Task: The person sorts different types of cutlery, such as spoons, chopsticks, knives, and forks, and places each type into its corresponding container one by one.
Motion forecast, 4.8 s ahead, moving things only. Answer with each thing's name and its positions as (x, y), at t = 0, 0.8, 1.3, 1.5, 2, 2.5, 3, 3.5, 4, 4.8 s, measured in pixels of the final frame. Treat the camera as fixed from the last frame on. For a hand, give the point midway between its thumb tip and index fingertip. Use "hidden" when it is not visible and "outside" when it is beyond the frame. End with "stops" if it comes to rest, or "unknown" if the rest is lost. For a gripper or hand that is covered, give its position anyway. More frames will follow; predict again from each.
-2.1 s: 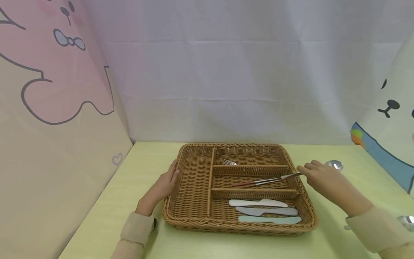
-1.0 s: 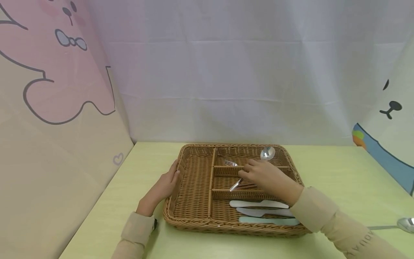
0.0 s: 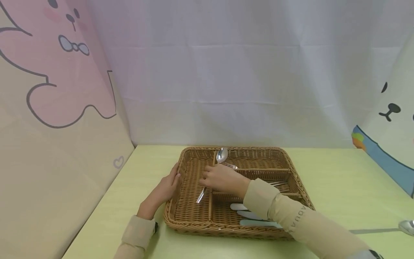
long-handled steel spoon: (211, 176) (199, 183) (200, 188) (201, 189) (204, 190) stops
right hand: (207, 183) (197, 191) (198, 194) (198, 194) (199, 193) (201, 187) (211, 175) (243, 169) (284, 174) (341, 202)

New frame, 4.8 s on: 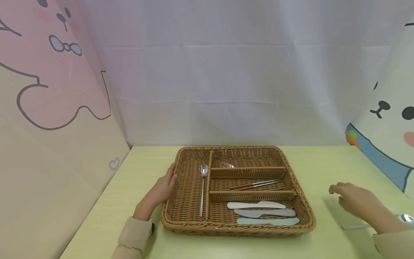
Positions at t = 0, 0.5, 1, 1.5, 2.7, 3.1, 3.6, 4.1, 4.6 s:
long-handled steel spoon: (378, 224) (378, 224) (378, 224) (378, 223) (365, 214) (362, 207) (348, 189) (325, 180) (298, 176)
right hand: (335, 198) (361, 216) (367, 222) (363, 224) (357, 218) (355, 208) (340, 190) (314, 183) (288, 180)

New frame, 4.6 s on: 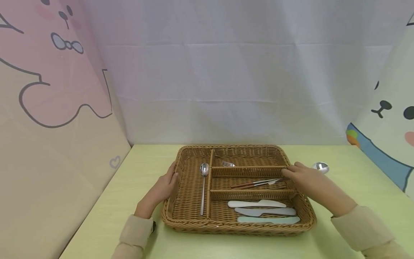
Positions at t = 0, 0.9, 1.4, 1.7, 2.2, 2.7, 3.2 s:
long-handled steel spoon: (299, 175) (257, 175) (234, 178) (222, 180) (205, 180) (197, 186) (197, 188)
right hand: (289, 179) (251, 179) (227, 185) (214, 187) (199, 189) (192, 195) (193, 194)

